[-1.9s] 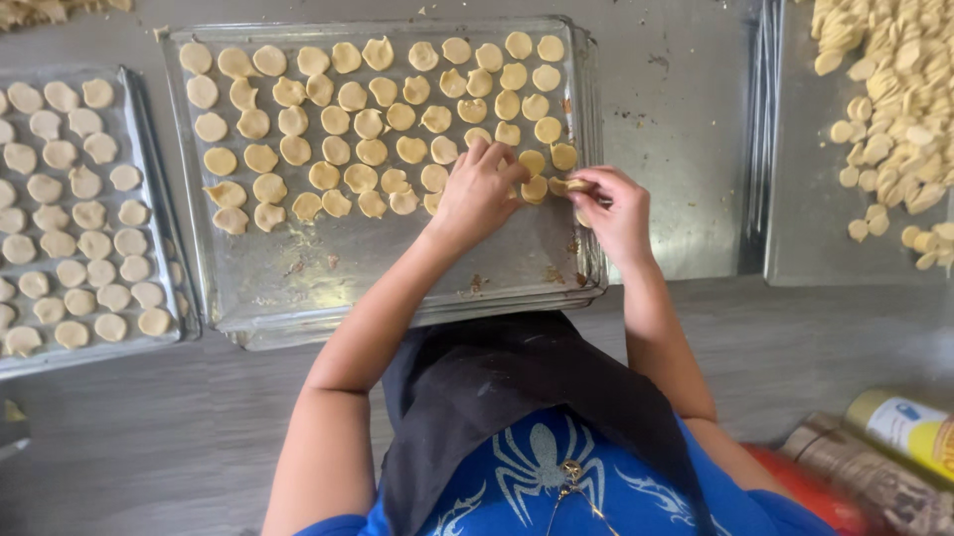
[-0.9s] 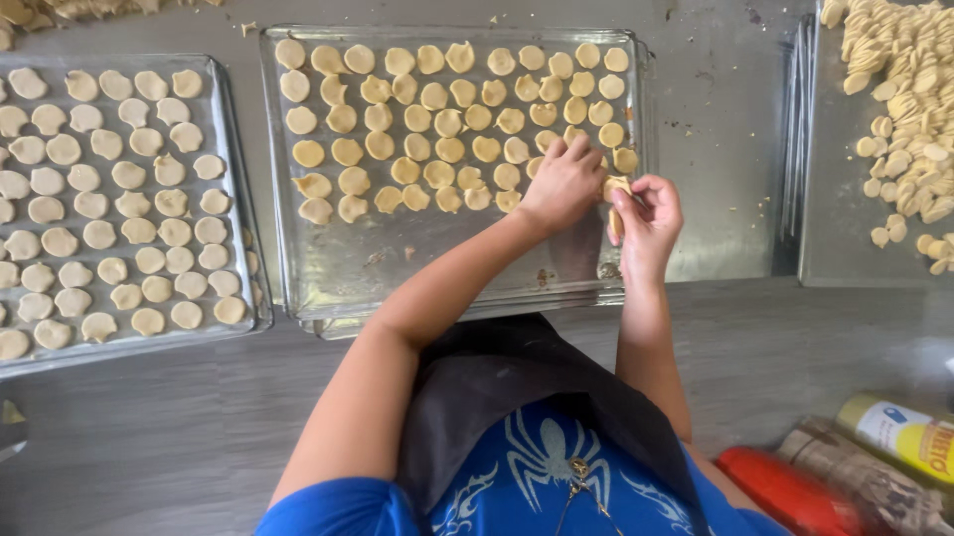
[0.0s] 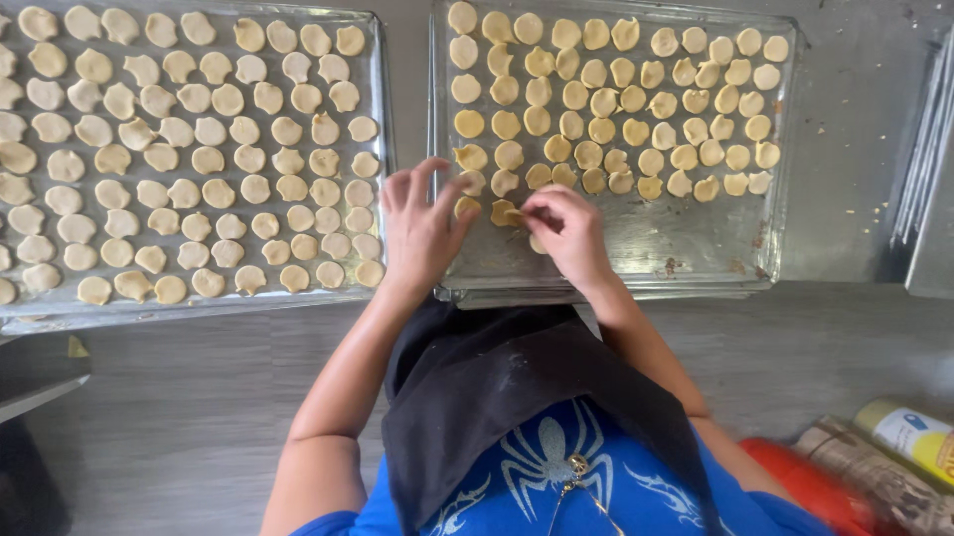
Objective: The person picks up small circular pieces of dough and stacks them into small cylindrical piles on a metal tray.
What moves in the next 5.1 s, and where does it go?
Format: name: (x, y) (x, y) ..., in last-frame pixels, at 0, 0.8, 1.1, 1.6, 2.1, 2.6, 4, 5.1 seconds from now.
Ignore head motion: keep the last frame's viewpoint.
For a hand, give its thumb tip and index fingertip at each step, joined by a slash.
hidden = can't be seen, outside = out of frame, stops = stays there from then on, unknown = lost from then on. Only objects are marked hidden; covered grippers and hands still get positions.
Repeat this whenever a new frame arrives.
stack of dough rounds: (514, 216) (579, 212) hidden hidden hidden hidden hidden hidden
stack of dough rounds: hidden hidden hidden hidden hidden (906, 195) (633, 256) (515, 207)
left hand: (476, 215)/(469, 188) (515, 236)/(513, 211) (568, 243)/(572, 211) (715, 290)/(735, 274) (841, 220)/(868, 198) (866, 204)/(893, 177) (601, 282)/(591, 265) (468, 204)/(462, 200)
right hand: (526, 217)/(527, 207) (567, 212)/(576, 197) (581, 230)/(591, 209) (801, 294)/(818, 284) (884, 255)/(919, 231) (884, 223)/(915, 184) (611, 266)/(607, 257) (495, 210)/(507, 191)

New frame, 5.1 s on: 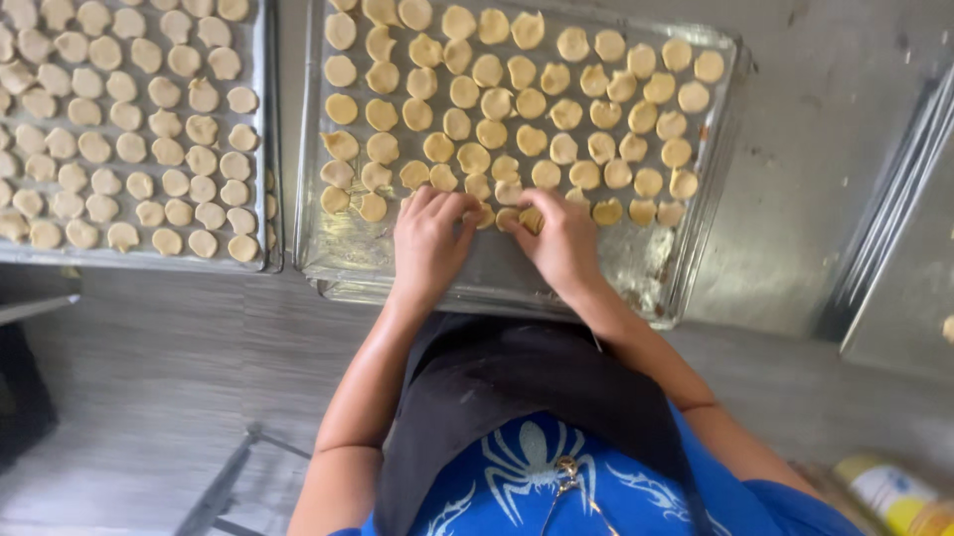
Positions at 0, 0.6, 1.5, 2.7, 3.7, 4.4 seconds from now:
stack of dough rounds: (529, 219) (608, 227) (670, 221) (440, 232) (514, 242) hidden
left hand: (479, 215)/(473, 210) (547, 228)/(551, 215) (584, 241)/(588, 220) (382, 241)/(376, 218) (480, 254)/(483, 232) (341, 231)/(334, 220)
right hand: (507, 220)/(521, 201) (588, 232)/(595, 216) (649, 227)/(656, 211) (431, 228)/(430, 212) (511, 240)/(516, 224) (580, 269)/(586, 262)

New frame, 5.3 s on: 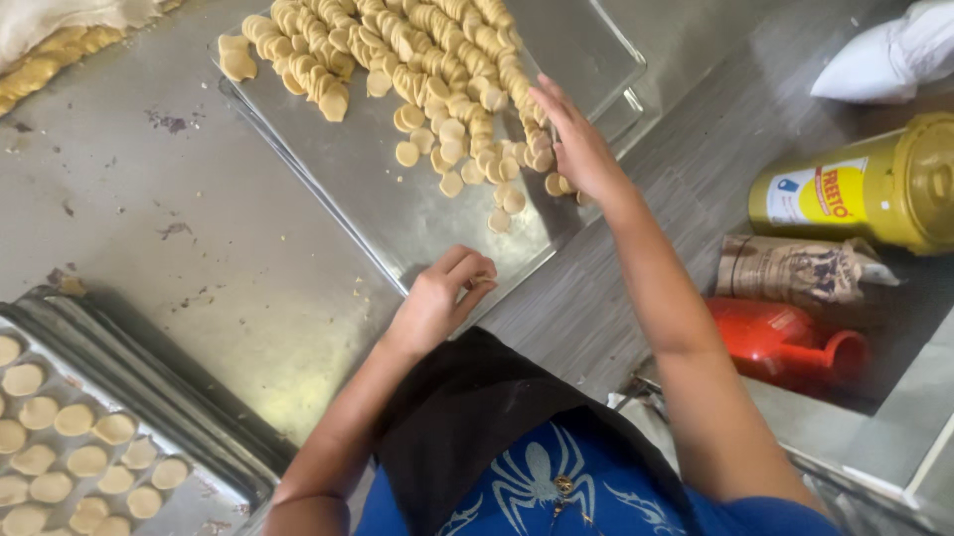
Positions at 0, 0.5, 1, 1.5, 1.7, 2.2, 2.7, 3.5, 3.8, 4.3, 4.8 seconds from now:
stack of dough rounds: (537, 127) (554, 72) (531, 59) (204, 342) (144, 372) (243, 323) (305, 272) (305, 279) (282, 265) (106, 408) (106, 422)
left hand: (491, 284)/(488, 272) (462, 256)/(457, 246) (331, 320)/(322, 314) (116, 402)/(92, 400) (112, 395)/(86, 394) (187, 368)/(156, 360) (243, 345)/(213, 330) (255, 333)/(224, 315) (243, 348)/(200, 322) (70, 453)/(37, 448) (23, 481)/outside
right hand: (562, 146)/(533, 88) (561, 94)/(541, 49) (552, 62)/(523, 35) (194, 363)/(179, 336) (136, 384)/(114, 367) (229, 335)/(222, 321) (298, 291)/(281, 267) (286, 285)/(274, 272) (286, 280)/(264, 258) (98, 426)/(78, 414) (98, 431)/(70, 418)

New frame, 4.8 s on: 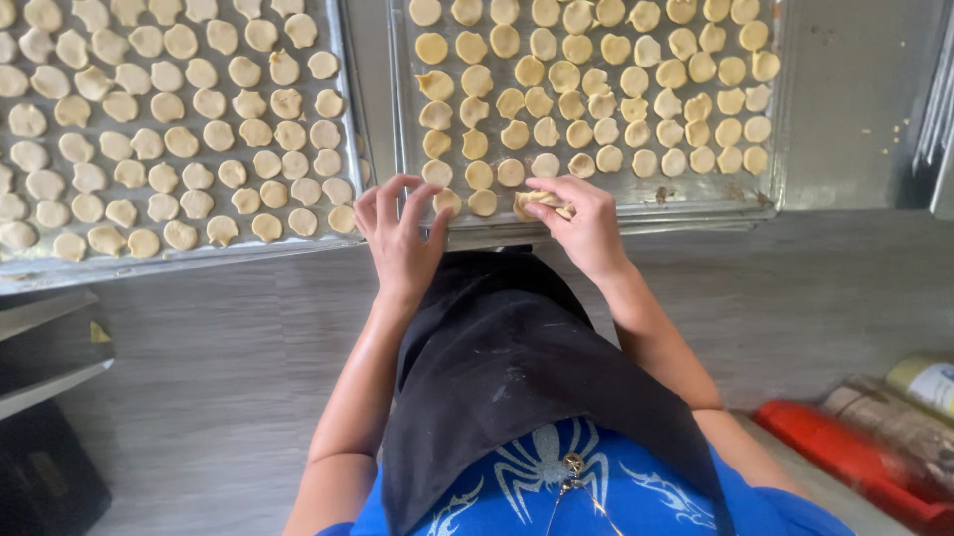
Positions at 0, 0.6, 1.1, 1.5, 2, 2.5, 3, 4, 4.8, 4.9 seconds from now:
stack of dough rounds: (543, 203) (586, 195) (606, 196) (623, 176) (624, 189) (578, 210) hidden hidden hidden hidden
small stack of dough rounds: hidden hidden hidden hidden hidden hidden hidden (858, 4) (578, 192) (567, 195)
left hand: (446, 210)/(436, 187) (525, 217)/(515, 195) (539, 208)/(522, 189) (566, 211)/(553, 187) (548, 180)/(537, 144) (547, 206)/(541, 193) (593, 221)/(600, 180) (721, 231)/(734, 207) (551, 208)/(548, 198) (529, 205)/(525, 195)
right hand: (529, 206)/(529, 182) (574, 195)/(571, 179) (593, 200)/(585, 184) (610, 187)/(618, 162) (623, 199)/(615, 179) (576, 207)/(584, 195) (629, 206)/(638, 198) (838, 14)/outside (585, 204)/(579, 181) (569, 205)/(563, 184)

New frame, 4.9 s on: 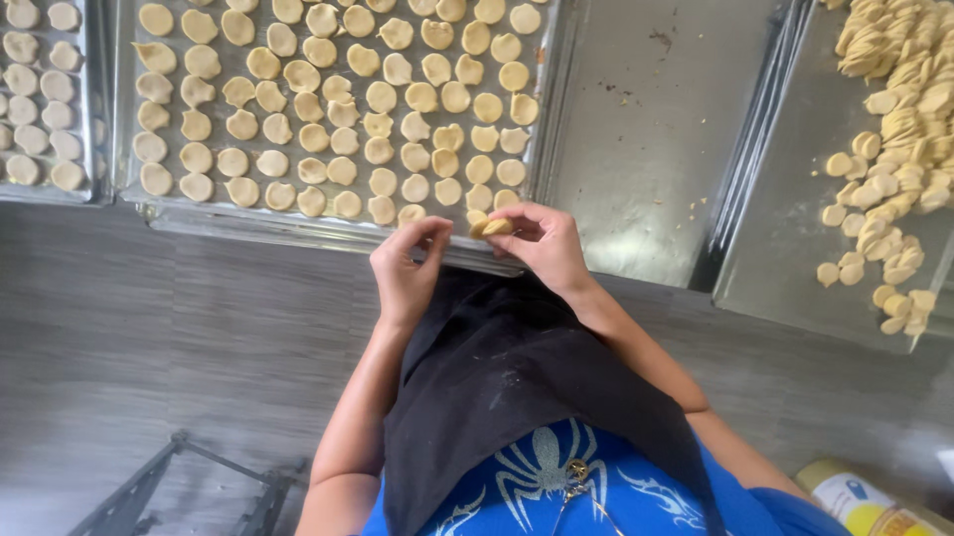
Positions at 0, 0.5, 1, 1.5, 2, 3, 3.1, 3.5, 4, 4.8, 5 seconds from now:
metal baking tray: (335, 97) (335, 97) (335, 97) (335, 97) (335, 97) (387, 153) (377, 152) (212, 159) (27, 130) (11, 115) outside
small stack of dough rounds: (492, 228) (485, 219) (464, 219) (505, 226) hidden hidden hidden hidden hidden (213, 141) (246, 64)
left hand: (450, 230)/(447, 220) (450, 236)/(446, 214) (454, 237)/(450, 224) (466, 231)/(467, 215) (297, 186)/(266, 169) (164, 183)/(176, 189) (149, 183)/(156, 190) outside outside outside outside
right hand: (492, 237)/(489, 216) (499, 234)/(499, 216) (495, 230)/(490, 212) (533, 228)/(527, 215) (504, 191)/(506, 169) (577, 191)/(588, 197) (579, 185)/(587, 192) (459, 180)/(462, 192) (266, 173)/(287, 186) (348, 156)/(343, 137) (358, 74)/(365, 47)

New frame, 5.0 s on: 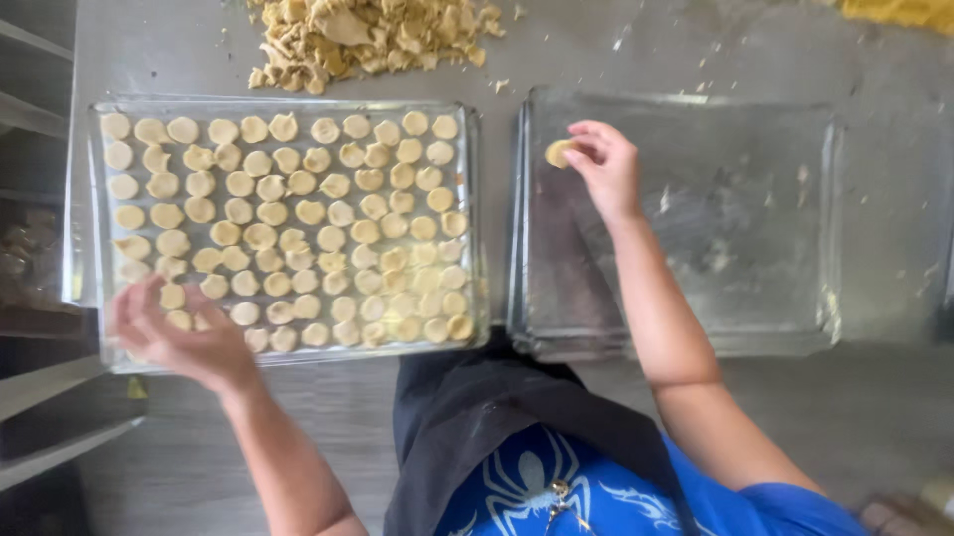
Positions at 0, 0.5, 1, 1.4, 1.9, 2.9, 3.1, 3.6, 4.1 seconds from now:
small stack of dough rounds: (560, 153) (544, 79) (536, 61) (536, 61) (536, 61) (536, 61) (536, 61) (536, 61) hidden
stack of dough rounds: hidden hidden hidden hidden (902, 108) outside (913, 151) (613, 151) (602, 141)
small stack of dough rounds: hidden hidden hidden hidden (888, 76) (831, 107) (694, 130) (540, 160) (526, 147)
left hand: (181, 284)/(155, 277) (445, 250)/(444, 235) (535, 202)/(542, 186) (740, 220)/(761, 205) (856, 108)/(891, 78) (837, 113)/(834, 94) (700, 135)/(694, 118) (542, 162)/(531, 145) (524, 146)/(518, 135)
right hand: (568, 148)/(573, 127) (544, 85)/(550, 77) (593, 75)/(608, 75) (925, 107)/outside (906, 138)/(906, 84) outside (921, 143)/(904, 129) (595, 157)/(599, 140) (579, 144)/(589, 129)

